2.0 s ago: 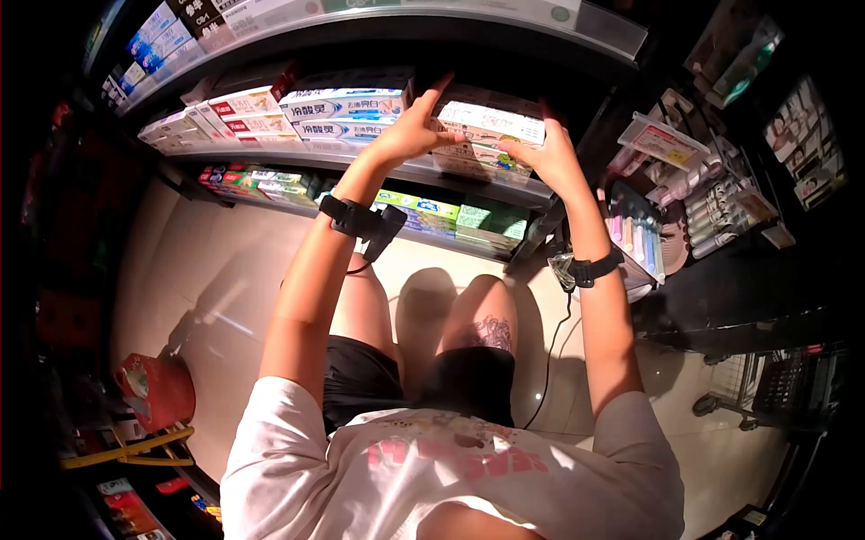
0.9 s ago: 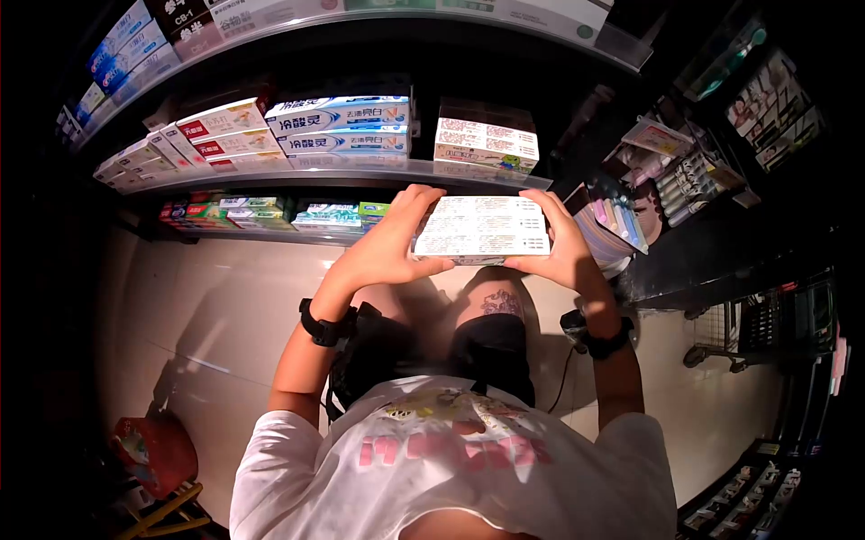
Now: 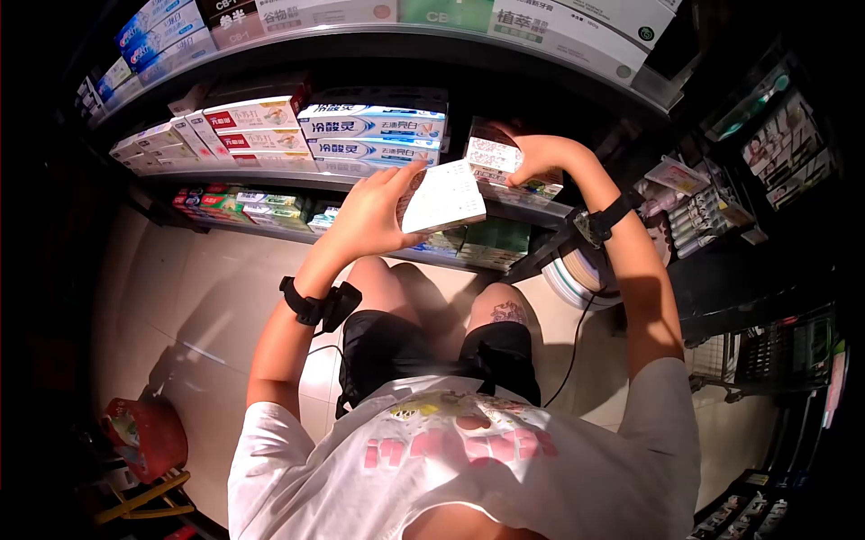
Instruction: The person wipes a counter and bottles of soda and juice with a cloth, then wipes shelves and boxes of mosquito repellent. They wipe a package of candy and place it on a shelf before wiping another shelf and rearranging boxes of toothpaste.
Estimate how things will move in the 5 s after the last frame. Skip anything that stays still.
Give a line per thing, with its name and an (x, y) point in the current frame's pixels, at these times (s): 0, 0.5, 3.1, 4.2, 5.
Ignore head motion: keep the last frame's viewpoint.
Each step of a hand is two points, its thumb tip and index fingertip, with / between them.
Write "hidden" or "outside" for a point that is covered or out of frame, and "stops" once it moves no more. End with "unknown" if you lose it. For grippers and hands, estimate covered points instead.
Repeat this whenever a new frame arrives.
bundle of white toothpaste boxes: (442, 198) (442, 210) (515, 167) stops
white toothpaste box with red print: (504, 150) (520, 116) hidden hidden hidden
left hand: (421, 230)/(422, 162) (421, 243)/(425, 175) (500, 192)/(509, 143) (486, 145)/(467, 133) (473, 137)/(470, 132)
right hand: (511, 184)/(493, 129) (520, 124)/(516, 64) unknown

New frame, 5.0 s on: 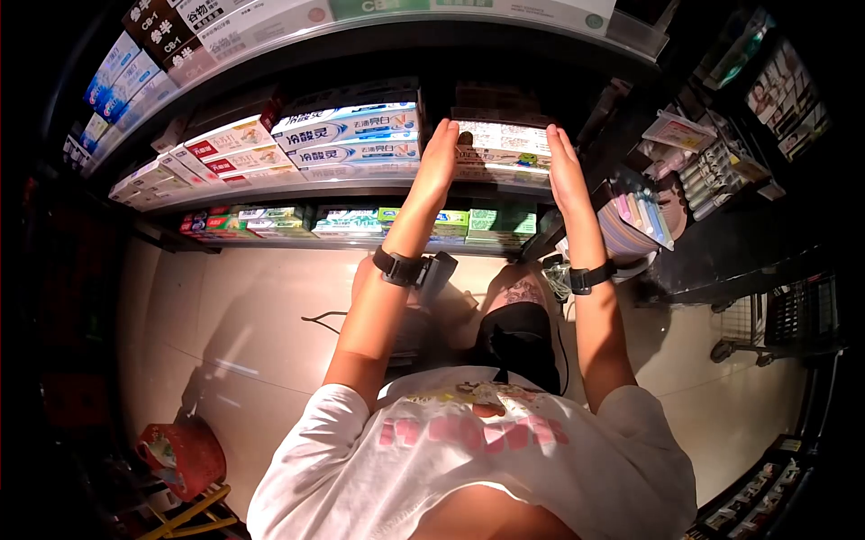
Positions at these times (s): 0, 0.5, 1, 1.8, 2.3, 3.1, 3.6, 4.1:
left hand: (452, 121)/(451, 115) (448, 107)/(464, 114) (448, 107)/(462, 124) (483, 144)/(470, 118) (482, 142)/(469, 118) (480, 144)/(454, 119) (474, 142)/(457, 120) (472, 161)/(459, 116)
right hand: (550, 122)/(542, 120) (556, 119)/(536, 123) (554, 118)/(537, 127) (484, 76)/(475, 59) (496, 74)/(478, 58) (502, 77)/(498, 68) (495, 85)/(491, 79) (475, 72)/(479, 67)

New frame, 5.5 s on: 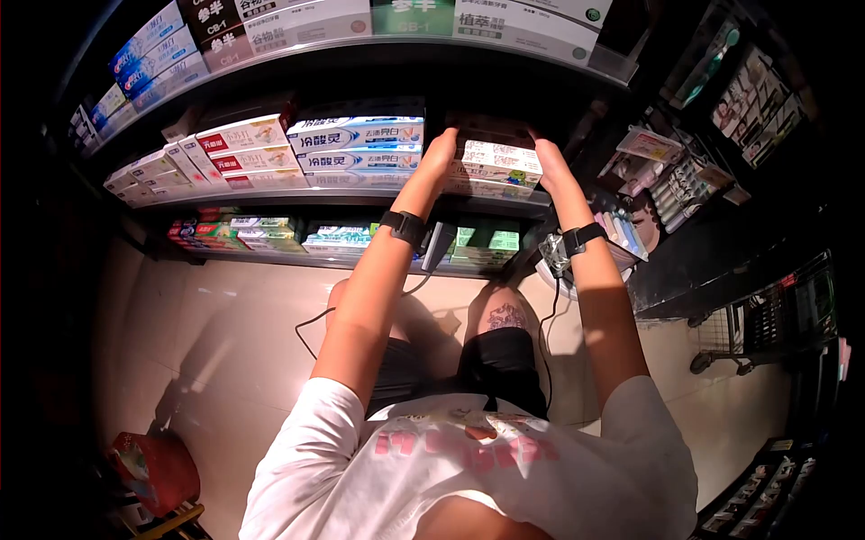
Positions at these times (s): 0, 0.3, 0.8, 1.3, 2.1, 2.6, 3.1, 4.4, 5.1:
left hand: (454, 122)/(464, 132) (452, 121)/(468, 120) (456, 126)/(472, 123) (464, 132)/(482, 127) (452, 121)/(467, 126) (458, 109)/(482, 118) (464, 122)/(461, 123) (369, 141)/(360, 95) (370, 143)/(352, 100)
right hand: (530, 118)/(511, 124) (533, 127)/(509, 131) (539, 131)/(516, 132) (540, 151)/(553, 147) (528, 170)/(543, 148) (520, 167)/(539, 146) (516, 166)/(529, 145) (513, 156)/(522, 147) (512, 154)/(523, 146)

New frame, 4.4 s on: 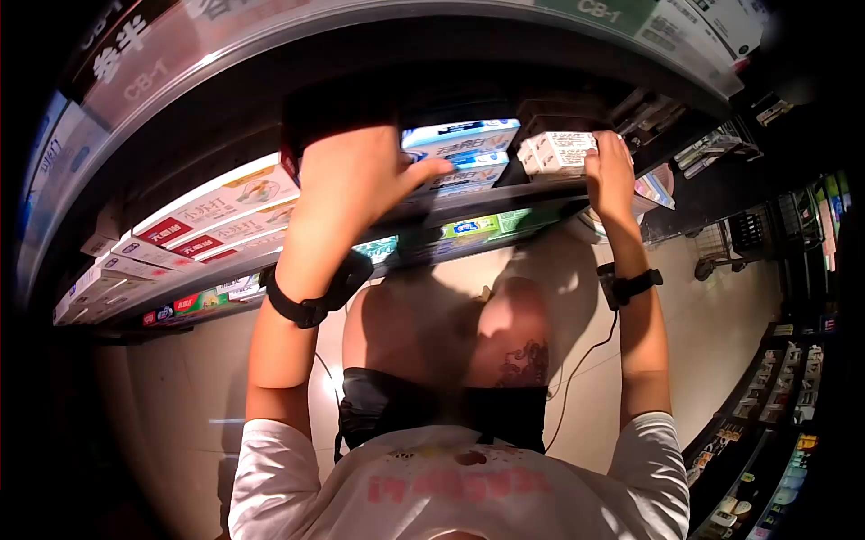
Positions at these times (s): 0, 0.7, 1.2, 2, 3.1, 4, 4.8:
blue and white toothpaste box: (426, 138) (419, 137) (435, 138) (436, 74) (390, 120) hidden hidden
stack of blue and white toothpaste boxes: (447, 173) (447, 173) (447, 173) (414, 180) (414, 179) (427, 173) (412, 177)
left hand: (440, 164)/(396, 88) (443, 167)/(384, 98) (402, 176)/(378, 127) (410, 209)/(398, 160) (389, 203)/(397, 149) (392, 204)/(391, 157) (353, 240)/(335, 210)
right hand: (593, 148)/(596, 135) (591, 146)/(596, 132) (496, 156)/(507, 76) (460, 79)/(462, 31) (364, 95)/(350, 68) (478, 195)/(466, 121) (471, 159)/(484, 133)

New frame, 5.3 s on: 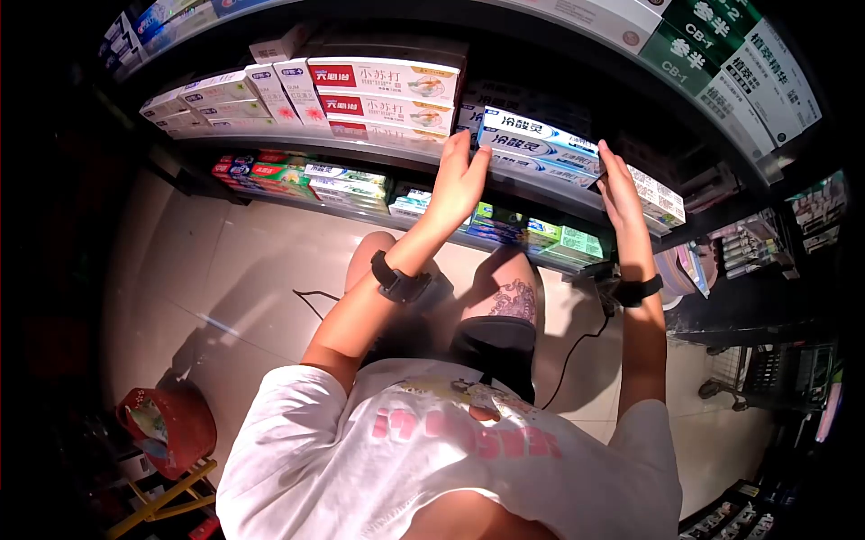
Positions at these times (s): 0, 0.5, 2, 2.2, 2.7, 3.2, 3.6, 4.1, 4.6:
stack of blue and white toothpaste boxes: (538, 148) (545, 151) (549, 149) (539, 150) (543, 149) (553, 154) stops
left hand: (484, 143)/(461, 125) (471, 108)/(479, 121) (478, 84)/(492, 88) (477, 85)/(489, 80) (474, 64)/(489, 68) (478, 50)/(496, 58) (479, 90)/(499, 101) (488, 90)/(509, 105) (497, 86)/(518, 102)
right hand: (600, 143)/(592, 147) (614, 137)/(596, 131) (620, 133)/(601, 129) (579, 106)/(592, 97) (524, 75)/(528, 65) (577, 80)/(579, 67) (595, 93)/(605, 79) (584, 91)/(595, 74) (589, 100)/(601, 109)

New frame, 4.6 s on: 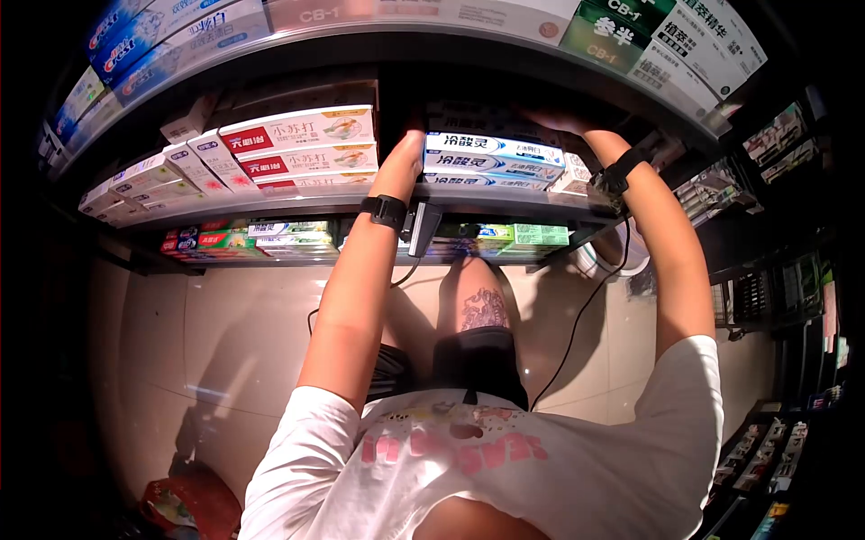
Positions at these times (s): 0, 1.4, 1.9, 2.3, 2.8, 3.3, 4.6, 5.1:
left hand: (417, 104)/(441, 114) (417, 110)/(447, 124) (423, 106)/(453, 120) (431, 106)/(459, 123) (445, 109)/(466, 126) (440, 106)/(464, 125) (364, 197)/(368, 169) (256, 189)/(239, 167)

